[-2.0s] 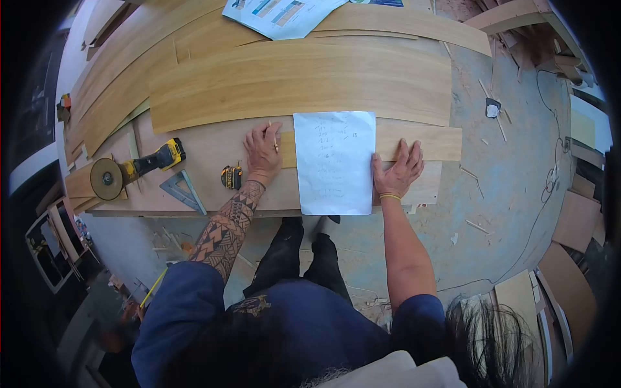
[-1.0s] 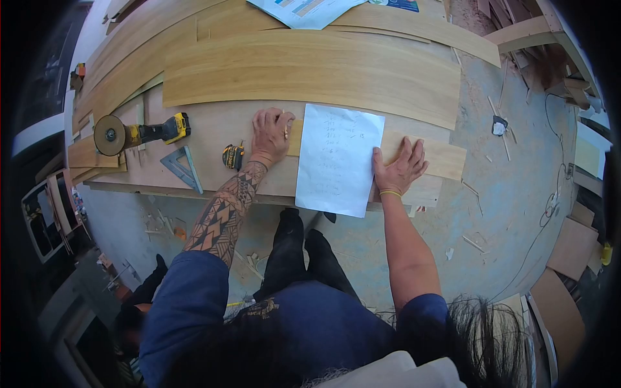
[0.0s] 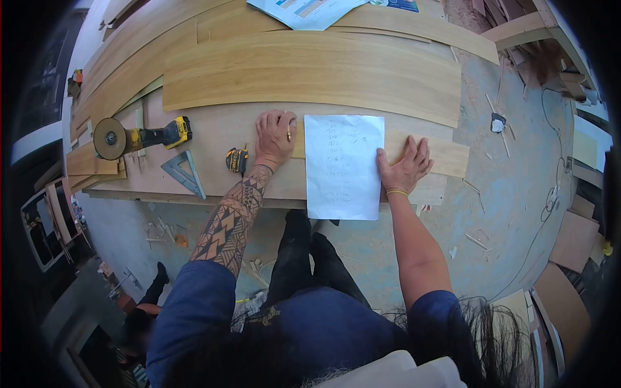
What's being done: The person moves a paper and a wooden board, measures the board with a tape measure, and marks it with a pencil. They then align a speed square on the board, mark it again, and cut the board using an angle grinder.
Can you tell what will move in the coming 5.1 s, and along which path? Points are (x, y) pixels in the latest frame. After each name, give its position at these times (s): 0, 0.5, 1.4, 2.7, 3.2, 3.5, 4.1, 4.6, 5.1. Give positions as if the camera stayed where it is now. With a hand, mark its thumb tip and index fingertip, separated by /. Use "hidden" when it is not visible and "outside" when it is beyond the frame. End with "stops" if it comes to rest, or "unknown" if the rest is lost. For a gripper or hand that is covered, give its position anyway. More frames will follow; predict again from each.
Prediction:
printed instruction booklet: (305, 11) (305, 11) (305, 11) outside outside outside (334, 3) stops
left hand: (294, 121)/(293, 115) (293, 120)/(293, 114) (289, 124)/(287, 115) (295, 18)/(276, 20) (304, 12)/(274, 21) (284, 15)/(263, 15) (262, 15)/(248, 7) (264, 20)/(255, 10) (263, 22)/(253, 12)

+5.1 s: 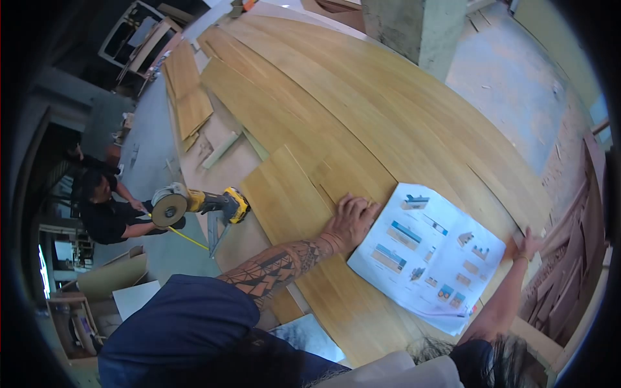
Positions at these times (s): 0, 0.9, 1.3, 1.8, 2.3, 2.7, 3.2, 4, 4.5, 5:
long wood-grain board: (417, 85) (410, 72) (449, 15) (438, 11) (510, 107) (441, 216) (166, 380) (48, 246) (55, 284) (42, 296)
left hand: (371, 221)/(376, 201) (371, 220)/(375, 202) (372, 217)/(376, 198) (374, 210)/(377, 194) (371, 207)/(376, 193) (362, 209)/(365, 204) (306, 198)/(324, 200) (74, 169)/(65, 155) unknown
right hand: (528, 225)/(536, 231) (571, 197)/(569, 188) unknown

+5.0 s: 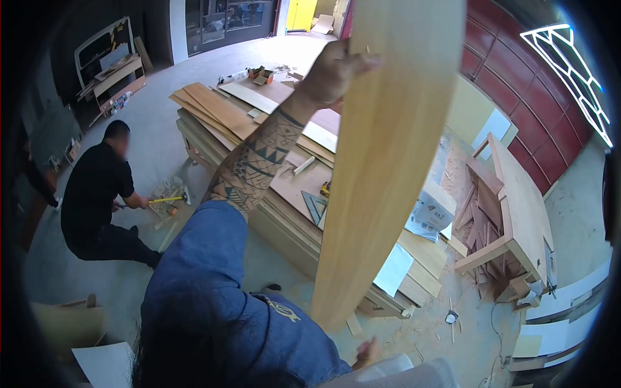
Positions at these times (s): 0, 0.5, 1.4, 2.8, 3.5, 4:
long wood-grain board: (393, 126) (358, 161) (302, 211) (287, 195) (284, 180) (277, 171)
left hand: (377, 55)/(387, 52) (370, 72)/(382, 75) (316, 179)/(305, 173) (280, 165)/(280, 160) (275, 176)/(277, 182) (274, 171)/(277, 176)
right hand: (376, 333)/(371, 338) (602, 236)/(591, 203) (367, 288)/(364, 274) (290, 208)/(284, 211) (329, 235)/(338, 236) (335, 239)/(342, 240)

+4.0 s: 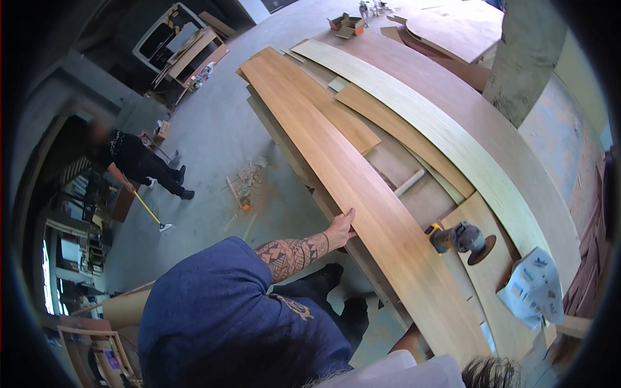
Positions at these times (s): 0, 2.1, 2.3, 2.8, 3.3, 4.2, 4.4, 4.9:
long wood-grain board: (364, 194) (334, 158) stops
yellow and black tape measure: hidden (417, 333) (404, 337) (348, 230) (398, 310) (348, 204) (348, 203) (392, 207)
left hand: (354, 206)/(359, 210) (266, 153)/(269, 159) (277, 151)/(282, 156) (335, 183)/(338, 190) (298, 121)/(302, 124) (321, 140)/(325, 144) (321, 139)/(325, 143) (318, 170)/(313, 167)
right hand: (422, 301)/(431, 302) (424, 326)/(428, 317) (412, 332)/(417, 330) (366, 246)/(375, 237) (409, 312)/(414, 309) (366, 211)/(371, 216) (365, 211)/(370, 217) (399, 218)/(407, 217)

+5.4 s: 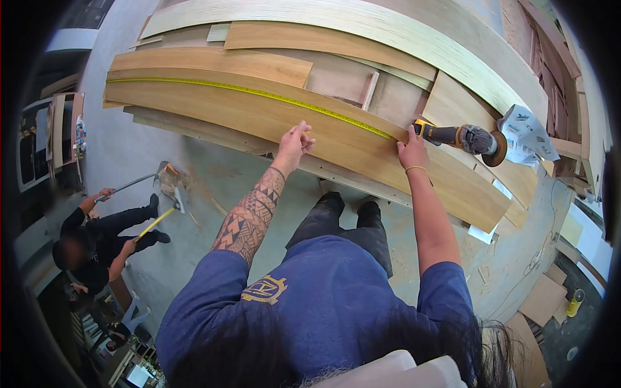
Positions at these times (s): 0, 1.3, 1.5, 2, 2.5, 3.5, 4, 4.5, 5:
long wood-grain board: (306, 121) (306, 121) (306, 121) (306, 121) (306, 121) (306, 121) (432, 175) (422, 183) (286, 112)
yellow and black tape measure: (408, 143) (439, 173) (446, 172) (449, 173) (454, 176) (476, 190) (474, 195) (468, 201) (467, 203)
short pencil: (307, 139) (314, 156) (335, 155) (393, 157) (398, 156) (447, 179) (443, 179) (436, 187) (416, 198)
left hand: (303, 122)/(309, 126) (313, 151)/(314, 153) (337, 151)/(337, 152) (396, 157)/(394, 153) (403, 156)/(400, 152) (450, 180)/(449, 176) (448, 180)/(446, 177) (439, 187)/(438, 184) (420, 198)/(419, 196)
right hand: (399, 141)/(412, 123) (429, 170)/(444, 153) (439, 172)/(457, 155) (443, 170)/(461, 154) (448, 174)/(466, 158) (471, 187)/(487, 176) (470, 191)/(481, 187) (463, 197)/(475, 193) (462, 198)/(474, 195)

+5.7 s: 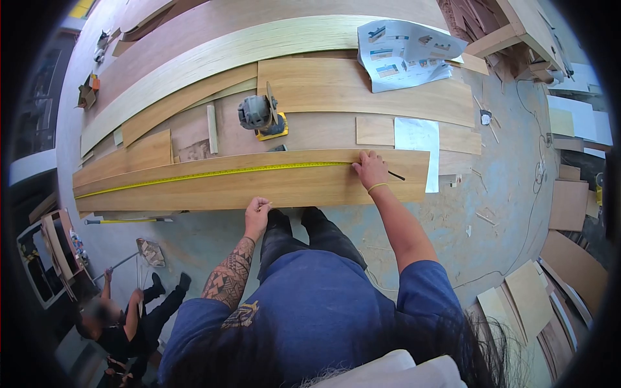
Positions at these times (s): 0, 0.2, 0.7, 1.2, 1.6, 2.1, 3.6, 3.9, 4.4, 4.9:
yellow and black tape measure: (364, 163) (365, 162) (363, 168) (344, 183) (327, 193) (264, 186) (241, 162) (235, 159) (233, 138) (229, 132)
left hand: (269, 203)/(267, 201) (266, 202)/(265, 201) (249, 202)/(250, 200) (188, 193)/(193, 187) (130, 198)/(133, 199) (104, 187)/(105, 188) (112, 178)/(112, 178) (124, 181)/(127, 175) (176, 230)/(180, 227) (188, 252)/(192, 249)
right hand: (355, 163)/(363, 156) (355, 163)/(363, 157) (352, 169)/(356, 166) (334, 185)/(339, 190) (315, 195)/(321, 198) (253, 187)/(262, 189) (231, 165)/(241, 164) (224, 162)/(234, 161) (222, 141)/(232, 138) (219, 134)/(227, 131)

